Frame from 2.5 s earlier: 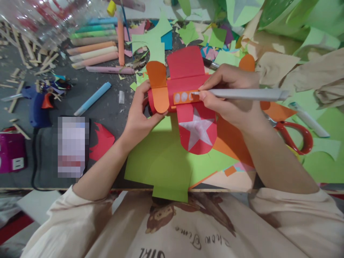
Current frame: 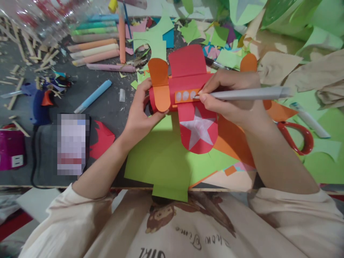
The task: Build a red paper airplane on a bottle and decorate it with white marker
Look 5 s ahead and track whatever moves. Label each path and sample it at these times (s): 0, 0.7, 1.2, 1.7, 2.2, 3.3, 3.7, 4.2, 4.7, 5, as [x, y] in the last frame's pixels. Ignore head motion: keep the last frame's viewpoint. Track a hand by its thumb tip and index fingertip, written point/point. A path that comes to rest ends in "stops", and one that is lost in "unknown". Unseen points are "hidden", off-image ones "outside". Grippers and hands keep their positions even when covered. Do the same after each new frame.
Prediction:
red paper airplane on a bottle: [190, 88] [185, 90] [182, 90] stops
white marker: [244, 94] [244, 96] [230, 106] [228, 107] [231, 106] [236, 106] [236, 99] [230, 104] [240, 101] [232, 103]
left hand: [170, 115]/[157, 81] [160, 120]/[153, 81] stops
right hand: [197, 99]/[206, 106] [200, 97]/[205, 95] [187, 102]/[198, 103] [190, 103]/[197, 107] [194, 106]/[200, 112] [191, 104]/[202, 110] [195, 98]/[202, 103] [185, 104]/[196, 106] [195, 101]/[205, 108] [189, 99]/[199, 103]

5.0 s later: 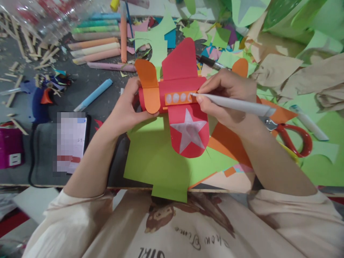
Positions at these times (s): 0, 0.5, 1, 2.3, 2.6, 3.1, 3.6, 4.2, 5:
white marker: [233, 104] [240, 102] [234, 103] [238, 101] [241, 101] [240, 102] [241, 102] [246, 98] [237, 103]
left hand: [160, 118]/[153, 82] [161, 116]/[152, 81] [161, 115]/[153, 82] [160, 117]/[153, 82] [161, 115]/[153, 82] [160, 115]/[153, 82] [160, 116]/[153, 82] [156, 117]/[150, 80] [155, 114]/[152, 75]
right hand: [191, 100]/[200, 104] [196, 102]/[204, 108] [194, 100]/[203, 106] [197, 99]/[202, 105] [197, 100]/[203, 107] [196, 103]/[204, 109] [196, 103]/[203, 109] [202, 98]/[209, 100] [193, 104]/[203, 109]

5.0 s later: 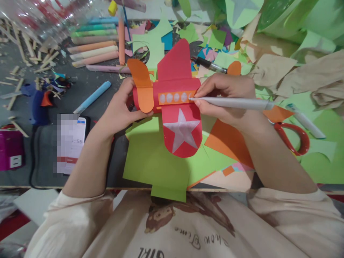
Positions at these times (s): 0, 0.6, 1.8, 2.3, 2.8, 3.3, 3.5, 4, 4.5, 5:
white marker: [232, 102] [234, 99] [235, 105] [234, 100] [237, 101] [236, 100] [238, 101] [239, 103] [236, 101] [239, 96]
right hand: [190, 104]/[200, 109] [192, 99]/[201, 103] [195, 103]/[203, 110] [193, 97]/[203, 104] [194, 104]/[202, 111] [194, 97]/[203, 103] [196, 100]/[206, 106] [193, 102]/[204, 110] [194, 102]/[202, 108] [192, 96]/[207, 101]

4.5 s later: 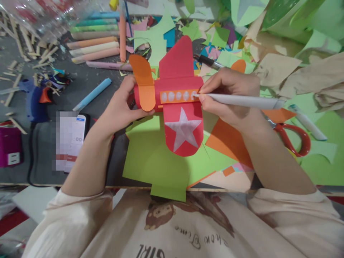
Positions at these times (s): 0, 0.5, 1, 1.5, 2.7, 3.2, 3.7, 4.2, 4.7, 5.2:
white marker: [240, 100] [244, 96] [246, 93] [244, 96] [247, 95] [252, 90] [252, 95] [249, 93] [251, 90] [256, 89]
right hand: [196, 101]/[204, 107] [195, 95]/[209, 100] [198, 96]/[212, 102] [196, 99]/[210, 105] [202, 96]/[211, 101] [208, 94]/[214, 96] [207, 99]/[215, 105] [206, 94]/[213, 99] [207, 94]/[217, 96] [202, 96]/[215, 100]

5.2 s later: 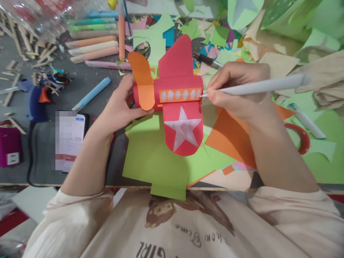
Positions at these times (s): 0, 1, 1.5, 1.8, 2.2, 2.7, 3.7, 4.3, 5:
red paper airplane on a bottle: [180, 87] [198, 95] [198, 96] [199, 95] [200, 95] [199, 95] [196, 89] stops
white marker: [255, 87] [235, 103] [216, 107] [213, 109] [218, 107] [227, 104] [218, 111] [209, 122] [202, 129]
left hand: [155, 116]/[149, 77] [175, 123]/[169, 94] [176, 125]/[171, 95] [176, 125]/[171, 95] [175, 124]/[171, 94] [174, 123]/[170, 95] [173, 119]/[165, 90] stops
right hand: [201, 95]/[215, 99] [194, 106]/[190, 104] [180, 113]/[187, 117] [180, 112]/[185, 118] [182, 111]/[190, 116] [188, 106]/[199, 113] [184, 105]/[192, 113] [183, 113]/[188, 120] [180, 118]/[182, 127]

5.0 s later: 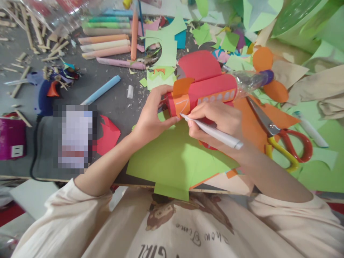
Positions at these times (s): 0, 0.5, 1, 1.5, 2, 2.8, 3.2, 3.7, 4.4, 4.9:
white marker: [212, 131] [227, 116] [216, 113] [218, 119] [217, 124] [219, 118] [224, 124] [242, 116] [214, 116] [217, 118]
right hand: [190, 119]/[191, 128] [196, 108]/[199, 110] [190, 109]/[188, 107] [188, 115]/[192, 120] [185, 119]/[194, 127] [192, 111]/[198, 117] [192, 116]/[207, 123] [204, 104]/[214, 119] [187, 113]/[188, 113] [190, 115]/[193, 119]

